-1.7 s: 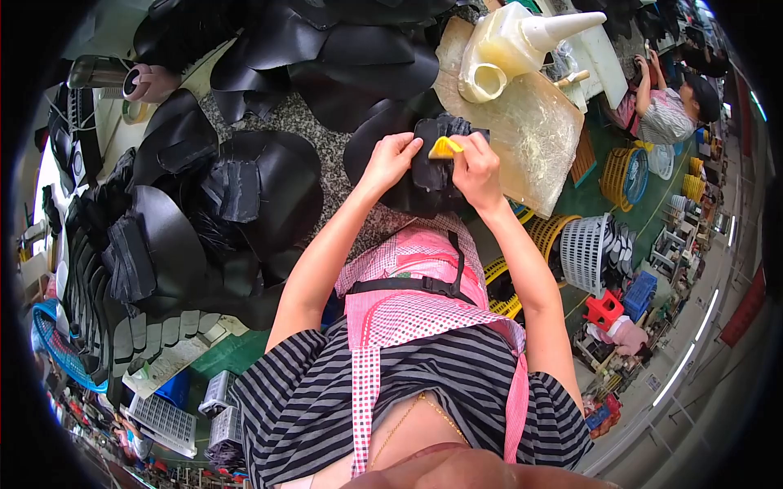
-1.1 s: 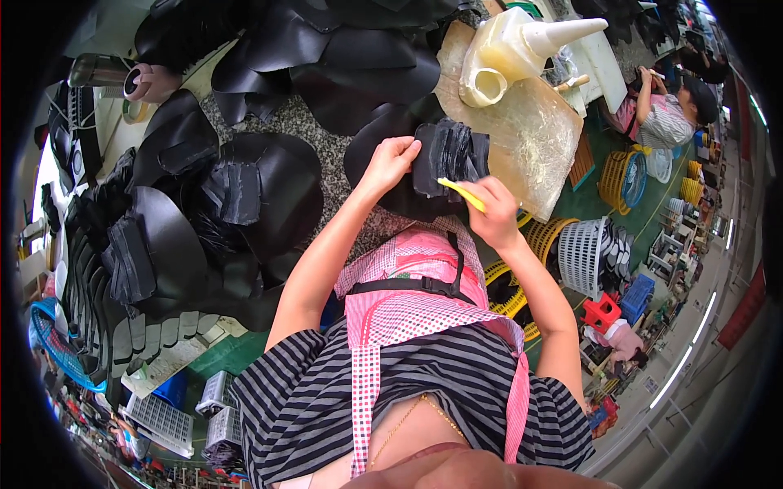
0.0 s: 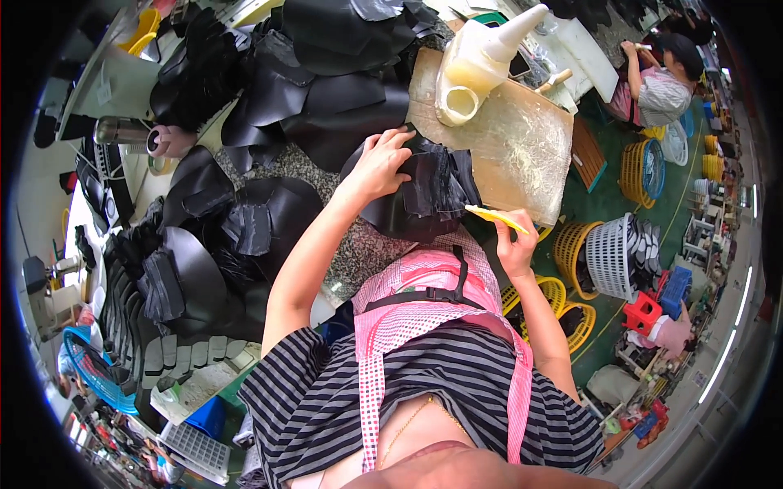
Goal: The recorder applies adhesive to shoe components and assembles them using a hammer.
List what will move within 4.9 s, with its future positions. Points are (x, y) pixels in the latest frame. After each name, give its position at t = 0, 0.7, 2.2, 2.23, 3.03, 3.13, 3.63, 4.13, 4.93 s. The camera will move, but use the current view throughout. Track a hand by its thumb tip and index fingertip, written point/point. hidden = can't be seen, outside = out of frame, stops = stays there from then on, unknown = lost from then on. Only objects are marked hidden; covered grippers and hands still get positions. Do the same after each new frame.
yellow glue brush: (497, 218) (511, 211) (471, 106) (471, 104) (447, 177) (464, 215) (453, 177) (452, 158) (485, 219)
black leather shoe upper: (398, 183) (391, 181) (293, 210) stops
left hand: (405, 175)/(407, 157) (374, 200)/(379, 187) (403, 207)/(388, 190) (411, 203)/(392, 184) (418, 179)/(419, 183) (419, 179)/(420, 183) (422, 181)/(422, 185) (412, 191)/(410, 194) (413, 190)/(410, 193)
right hand: (498, 217)/(498, 213) (511, 211)/(512, 208) (477, 106)/(476, 103) (480, 105)/(479, 103) (463, 178)/(452, 173) (475, 208)/(463, 204) (463, 178)/(459, 174) (458, 162)/(452, 156) (489, 219)/(486, 215)

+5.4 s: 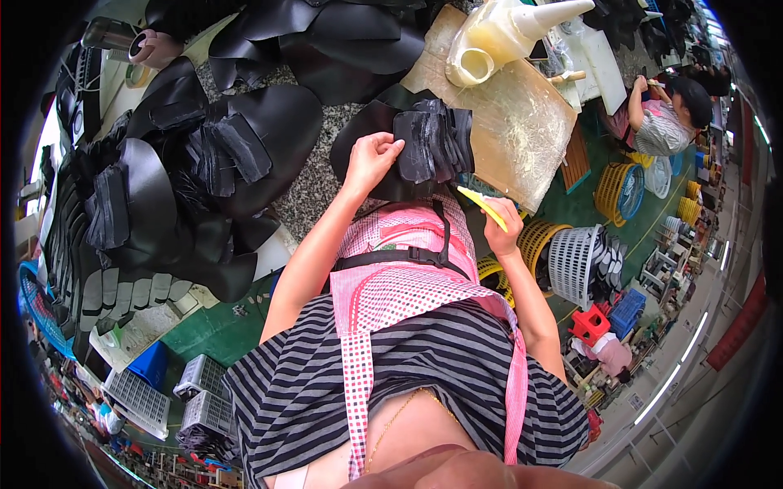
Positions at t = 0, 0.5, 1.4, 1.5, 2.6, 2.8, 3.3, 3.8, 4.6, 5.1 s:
yellow glue brush: (483, 207) (443, 164) (507, 148) (505, 144) (509, 120) (511, 126) (516, 137) (481, 68) (460, 114) (465, 104)
black leather shoe upper: hidden hidden (394, 161) (392, 160) (285, 145) (285, 143) (279, 144) (292, 153) stops
left hand: (401, 143)/(398, 146) (401, 145)/(396, 145) (393, 164)/(399, 131) (393, 154)/(404, 118) (278, 189)/(268, 177) (281, 191)/(266, 179) (260, 186)/(243, 200) (408, 130)/(382, 121) (427, 145)/(427, 145) (425, 147)/(428, 146)
right hand: (485, 207)/(482, 197) (456, 162)/(452, 157) (507, 148)/(507, 148) (505, 146)/(506, 146) (510, 123)/(507, 126) (511, 128)/(509, 131) (515, 137)/(513, 137) (487, 71)/(487, 69) (467, 119)/(463, 114) (471, 109)/(466, 103)

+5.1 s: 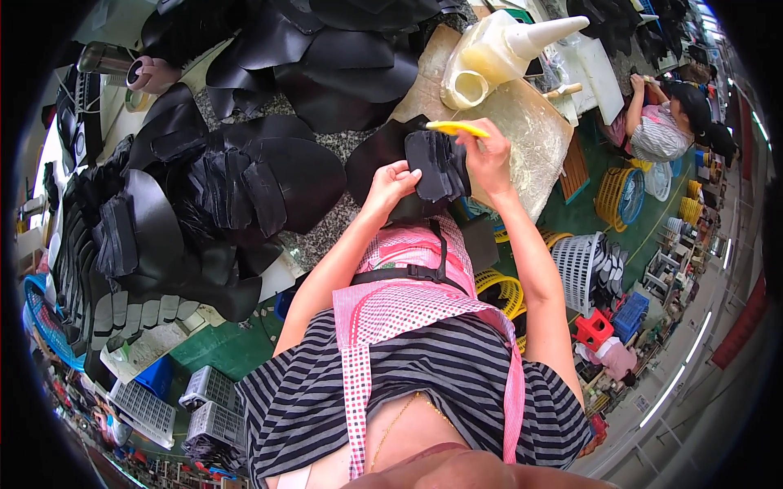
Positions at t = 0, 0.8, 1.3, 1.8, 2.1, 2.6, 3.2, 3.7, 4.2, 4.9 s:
yellow glue brush: (459, 128) (462, 170) (457, 124) (454, 150) (457, 174) (479, 211) (506, 146) (515, 192) (512, 191) (521, 182)
stack of black leather shoe pieces: (422, 165) (417, 164) (416, 165) (418, 167) (416, 166) (418, 166) (422, 173) (416, 181) (416, 182) (423, 183)
left hand: (421, 171)/(424, 169) (418, 172)/(422, 168) (410, 174)/(412, 167) (412, 173)/(416, 167) (412, 173)/(416, 169) (412, 174)/(415, 167) (396, 179)/(403, 167) (373, 174)/(392, 155) (377, 175)/(383, 166) (381, 155)/(392, 151)
right hand: (465, 134)/(460, 128) (472, 171)/(466, 165) (463, 128)/(460, 122) (472, 153)/(461, 146) (469, 169)/(462, 166) (487, 206)/(476, 202) (505, 149)/(503, 148) (516, 194)/(511, 195) (515, 194)/(510, 196) (523, 184)/(517, 185)

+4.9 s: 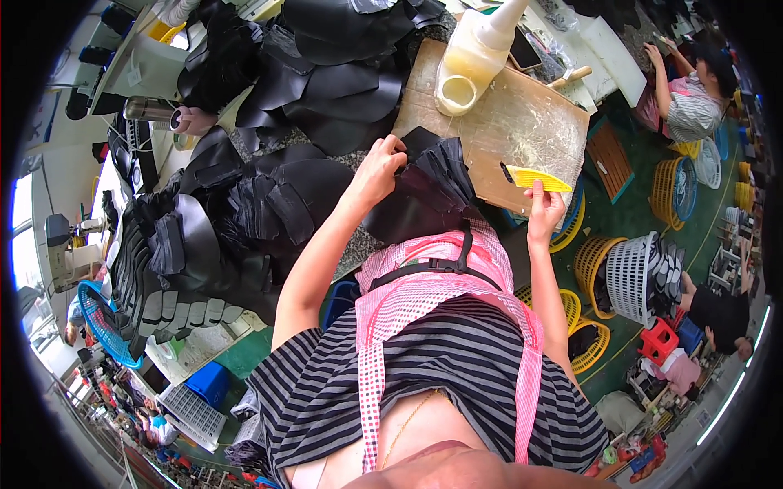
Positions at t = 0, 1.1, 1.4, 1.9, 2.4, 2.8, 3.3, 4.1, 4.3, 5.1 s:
yellow glue brush: (536, 180) (530, 133) (512, 118) (489, 91) (447, 151) (444, 156) (434, 117) (431, 124) (445, 156) (458, 170)
stack of black leather shoe pieces: (426, 189) (417, 182) (417, 182) (424, 176) (423, 174) (424, 172) (427, 171) (420, 167) (421, 173) (421, 174)
black leather shoe upper: (410, 196) (321, 212) (306, 191) stops
left hand: (392, 169)/(401, 165) (327, 234)/(313, 229) (305, 240)/(280, 245) (450, 183)/(417, 161) (424, 162)/(427, 162) (424, 158)/(431, 159) (423, 159)/(431, 160) (411, 160)/(419, 160) stops
right hand: (538, 181)/(533, 183) (535, 134)/(530, 136) (516, 118)/(512, 119) (489, 91)/(489, 92) (459, 142)/(458, 141) (467, 150)/(453, 147) (448, 119)/(448, 118) (442, 127)/(442, 126) (453, 149)/(454, 149) (476, 174)/(463, 170)

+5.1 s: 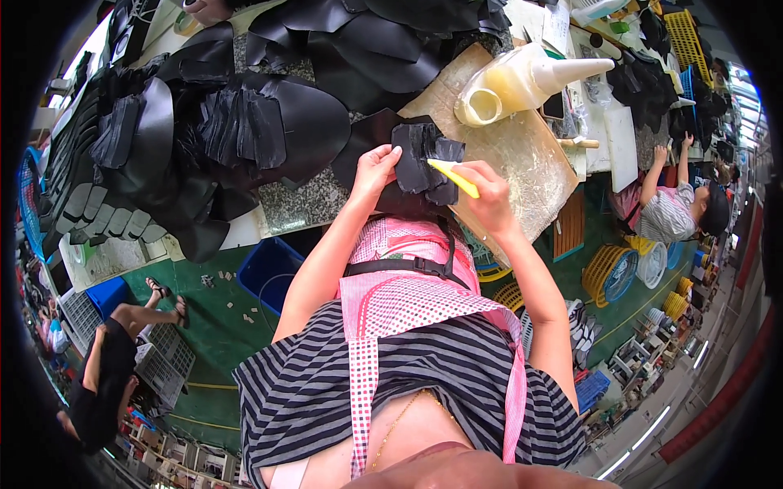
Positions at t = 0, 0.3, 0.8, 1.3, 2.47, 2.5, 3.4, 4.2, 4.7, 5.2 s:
yellow glue brush: (455, 177) (448, 190) (428, 140) (430, 141) (508, 109) stops
pile of black leather shoe uppers: (264, 128) (264, 128) (264, 128) (264, 128) (264, 128) (264, 128) (273, 134) (251, 127) (221, 135) (237, 130)
left hand: (400, 148)/(406, 151) (399, 148)/(407, 151) (401, 146)/(409, 149) (401, 146)/(409, 148) (384, 149)/(374, 98) (383, 149)/(374, 102) (300, 176)/(274, 183) (288, 156)/(252, 152) (246, 173)/(224, 170) (266, 196)/(237, 194)
right hand: (464, 187)/(455, 178) (455, 193)/(451, 184) (440, 144)/(437, 138) (438, 146)/(437, 142) (502, 112)/(501, 117) (503, 115)/(502, 121) (360, 146)/(362, 122) (304, 124)/(323, 88) (261, 133)/(260, 96) (287, 124)/(300, 88)

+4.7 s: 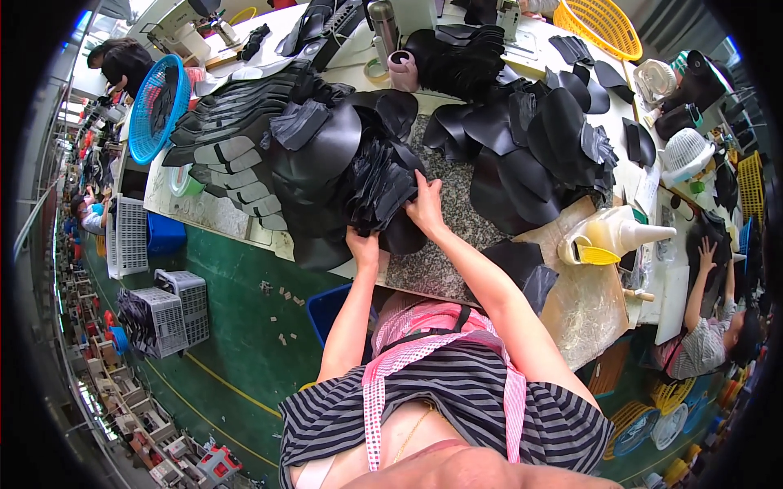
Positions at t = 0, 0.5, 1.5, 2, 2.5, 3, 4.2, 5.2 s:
yellow glue brush: (597, 256) (597, 256) (593, 257) (597, 273) (553, 295) (552, 322) (558, 277) (530, 344)
pile of black leather shoe uppers: (385, 186) (406, 191) (434, 208) stops
black leather shoe upper: hidden hidden (503, 271) (455, 257) (450, 232) stops
left hand: (380, 225)/(363, 211) (391, 251)/(367, 237) (529, 285)/(518, 254) (470, 256)/(481, 243) (518, 282)/(520, 281) (516, 285)/(517, 284) (505, 280)/(509, 275) (506, 278)/(509, 273)
right hand: (408, 200)/(420, 171) (435, 205)/(455, 182) (588, 254)/(590, 257) (593, 268)/(587, 268) (554, 293)/(551, 293) (544, 323)/(544, 317) (550, 279)/(550, 278) (524, 343)/(528, 336)

